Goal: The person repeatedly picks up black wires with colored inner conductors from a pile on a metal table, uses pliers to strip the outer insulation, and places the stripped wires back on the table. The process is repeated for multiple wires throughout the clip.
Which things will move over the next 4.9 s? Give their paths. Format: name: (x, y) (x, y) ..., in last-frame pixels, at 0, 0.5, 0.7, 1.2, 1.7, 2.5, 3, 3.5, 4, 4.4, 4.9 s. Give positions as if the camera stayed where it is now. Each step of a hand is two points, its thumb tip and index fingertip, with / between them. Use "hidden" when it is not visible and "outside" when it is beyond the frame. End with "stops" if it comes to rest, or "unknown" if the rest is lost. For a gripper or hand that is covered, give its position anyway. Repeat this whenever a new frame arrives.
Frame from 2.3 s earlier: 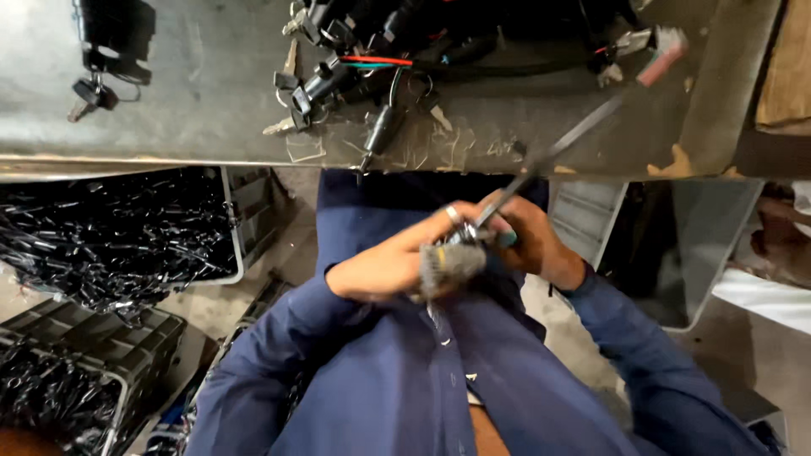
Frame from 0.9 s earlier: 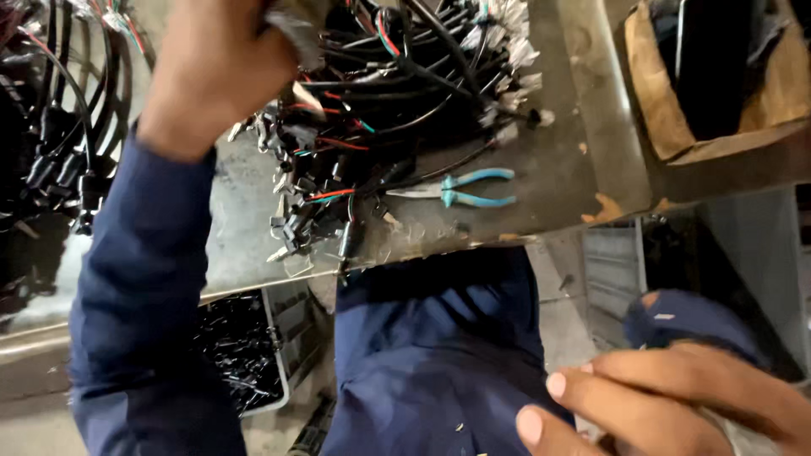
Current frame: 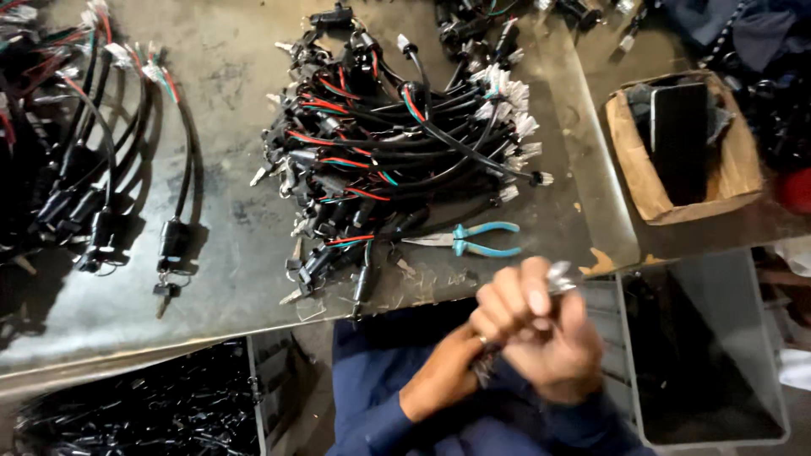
blue-handled needle-nose pliers: (464, 239) (464, 239) (464, 239) (464, 239) (464, 239) (464, 239) (464, 239) (464, 239) (464, 239) (495, 247) (467, 320)
black wire with key switch: (509, 329) (534, 325) (521, 293) (517, 292) (521, 306) (478, 253) (478, 240) (478, 228) (478, 215) (435, 219) (464, 256)
left hand: (493, 363)/(497, 343) (485, 372)/(490, 348) (477, 357)/(482, 338) (445, 323)/(457, 318) (455, 341)/(457, 308) (439, 309)/(442, 293) (454, 217)/(455, 208) unknown
right hand: (604, 293)/(564, 301) (714, 225)/(664, 253) (598, 240)/(574, 255) (475, 320)/(471, 310) (465, 324)/(470, 316) (469, 322)/(451, 299) (437, 237)/(427, 212) (457, 222)/(452, 195) (473, 269)/(485, 230) (495, 275)/(514, 246) (494, 349)/(473, 308)

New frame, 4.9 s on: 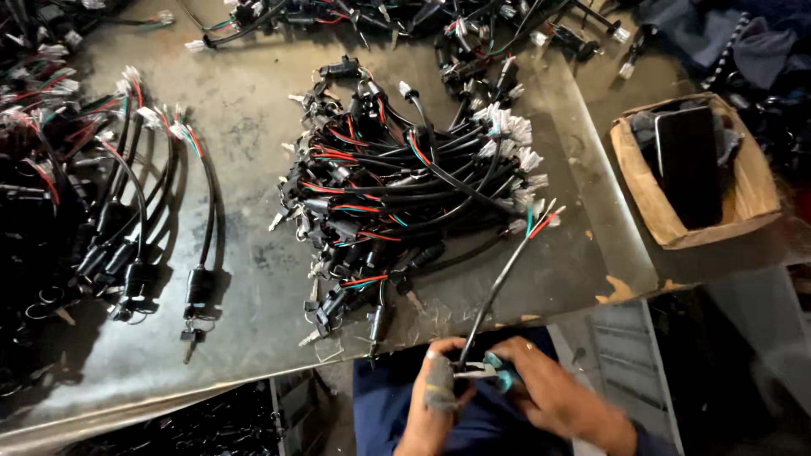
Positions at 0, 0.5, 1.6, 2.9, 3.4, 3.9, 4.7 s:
blue-handled needle-nose pliers: (494, 371) (498, 363) (491, 373) (488, 373) (520, 385) (476, 301) (485, 293)
black wire with key switch: (488, 304) (469, 276) (464, 297) (468, 313) (378, 292) hidden hidden
black wire with key switch: (446, 176) (446, 176) (446, 176) (446, 176) (446, 176) (446, 176) (550, 305)
left hand: (449, 357)/(464, 347) (457, 381)/(450, 343) (439, 372)/(432, 338) (455, 396)/(450, 353) (350, 390)/(335, 350) (312, 231)/(302, 186) (508, 348)/(522, 318)
right hand: (523, 400)/(499, 356) (528, 386)/(503, 341) (505, 385)/(501, 357) (500, 389)/(485, 370) (514, 387)/(505, 368) (509, 323)/(490, 293) (586, 250)/(537, 242)

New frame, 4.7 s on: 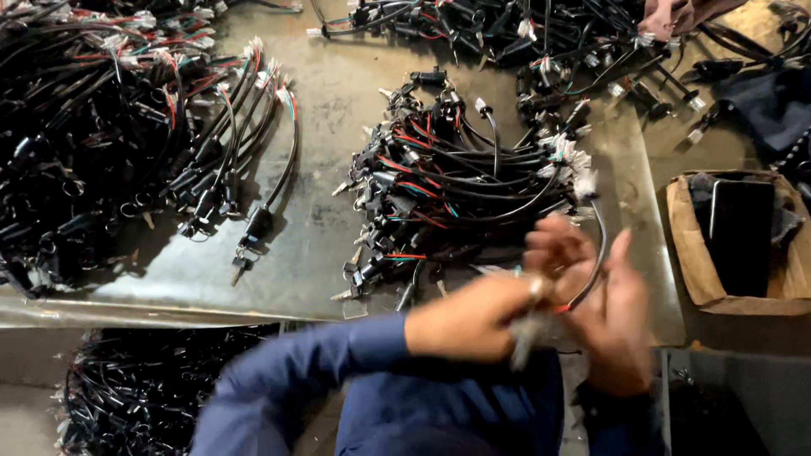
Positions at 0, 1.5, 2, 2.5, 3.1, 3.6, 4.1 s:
black wire with key switch: (578, 299) (563, 339) (553, 336) (543, 316) (547, 351) (523, 344) (523, 335)
left hand: (531, 331)/(549, 307) (505, 401)/(512, 385) (500, 381)/(501, 376) (493, 372)/(495, 369) (492, 386)/(488, 357) (492, 373)/(484, 348) (484, 378)/(485, 350)
right hand: (621, 254)/(577, 242) (677, 285)/(628, 302) (669, 282)/(643, 285) (536, 334)/(526, 325) (501, 374)/(505, 367) (510, 375)/(508, 367) (495, 415)/(494, 377)

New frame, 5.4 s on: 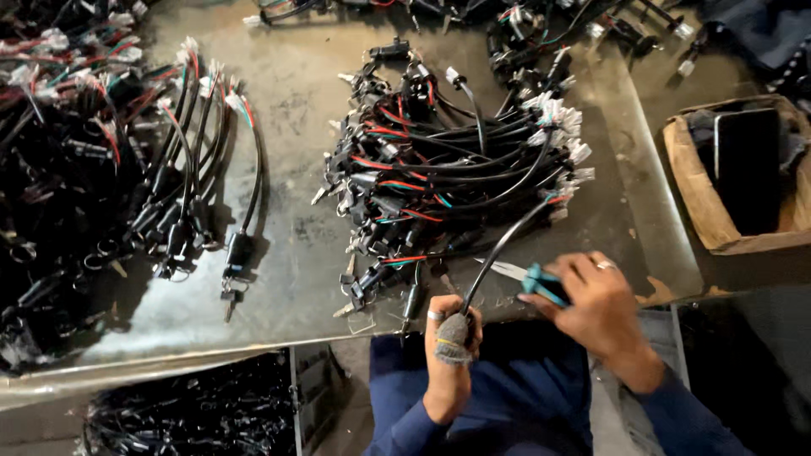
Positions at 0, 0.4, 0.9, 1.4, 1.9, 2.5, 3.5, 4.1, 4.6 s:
blue-handled needle-nose pliers: (536, 281) (523, 367) (532, 347) (526, 357) (523, 346) (530, 349) (514, 337) (505, 354) (515, 373)
black wire with key switch: (488, 263) (547, 324) (538, 320) (507, 295) (496, 283) (514, 282) (494, 283) (477, 285) (549, 335)
left hand: (464, 316)/(463, 307) (480, 335)/(495, 328) (489, 352)/(486, 329) (491, 360)/(485, 342) (482, 358)/(473, 335) (490, 354)/(483, 326) (461, 348)/(458, 324) (453, 357)/(448, 317) (505, 412)/(511, 355)
right hand: (531, 302)/(553, 272) (539, 410)/(525, 357) (553, 369)/(535, 333) (556, 371)/(539, 337) (547, 362)/(526, 335) (556, 362)/(536, 332) (519, 354)/(519, 336) (510, 373)/(500, 343) (506, 373)/(493, 352)

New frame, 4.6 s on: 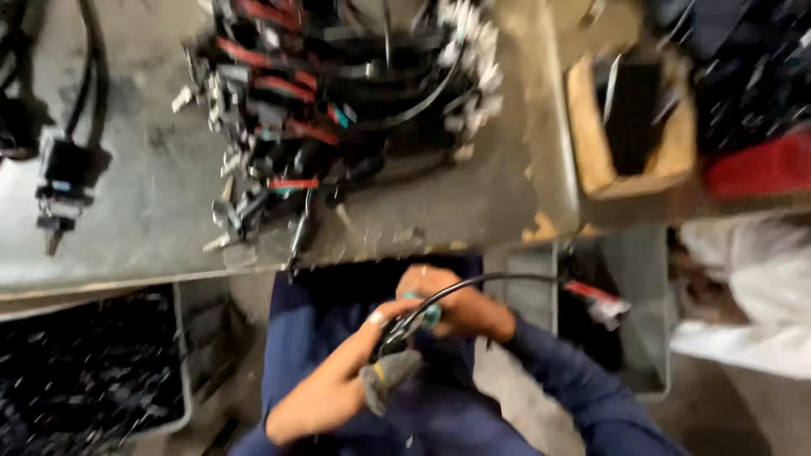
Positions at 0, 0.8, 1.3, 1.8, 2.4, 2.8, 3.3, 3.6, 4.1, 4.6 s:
blue-handled needle-nose pliers: (424, 315) (461, 243) (431, 216) (453, 182) stops
black wire with key switch: (466, 282) outside hidden hidden outside stops
black wire with key switch: hidden hidden (319, 47) (405, 123) (517, 288) (514, 293) (472, 268) (469, 277) (486, 270) (491, 276)
left hand: (416, 361)/(423, 302) (34, 229)/outside (245, 82)/(259, 17) (335, 234)/(355, 187) (461, 337)/(465, 305) (436, 342)/(446, 321) (414, 322)/(415, 309) (402, 307)/(402, 282) (422, 318)/(423, 289) (427, 320)/(432, 296)
right hand: (416, 317)/(404, 297) (469, 264)/(466, 229) (451, 235)/(449, 196) (513, 219)/(466, 171) (655, 269)/(583, 281) (718, 211)/(640, 234) (443, 301)/(434, 290) (439, 294)/(436, 284) (442, 298)/(444, 279) (433, 302)/(443, 252)

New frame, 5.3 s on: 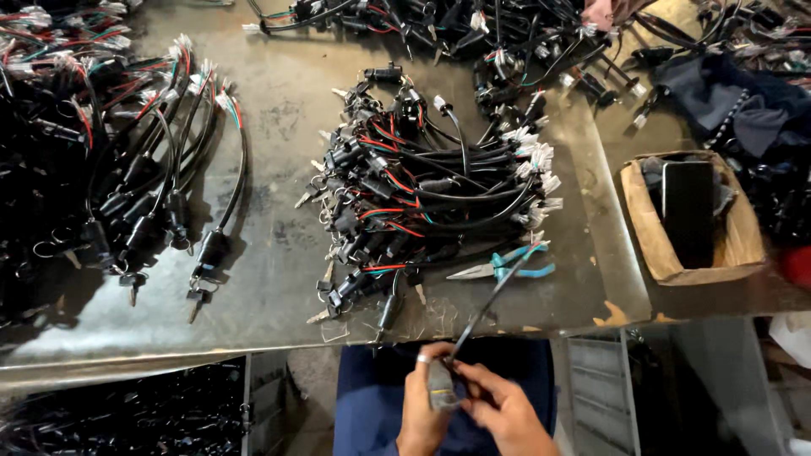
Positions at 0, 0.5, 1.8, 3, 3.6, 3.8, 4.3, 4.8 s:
blue-handled needle-nose pliers: (501, 267) (501, 267) (502, 372) (490, 377) (481, 390) (499, 402) (485, 397) (472, 299)
black wire with key switch: (475, 320) (521, 345) (494, 330) (461, 315) (467, 319) (484, 327) (474, 316) (203, 205)
left hand: (455, 377)/(454, 355) (497, 382)/(497, 359) (467, 363)/(476, 337) (440, 381)/(433, 358) (436, 391)/(432, 353) (469, 407)/(468, 370) (442, 406)/(435, 353) (240, 282)/(210, 230)
right hand: (468, 409)/(458, 371) (497, 393)/(493, 374) (514, 387)/(499, 354) (498, 391)/(488, 365) (483, 409)/(480, 383) (484, 410)/(473, 385) (496, 416)/(483, 381) (475, 326)/(484, 289)

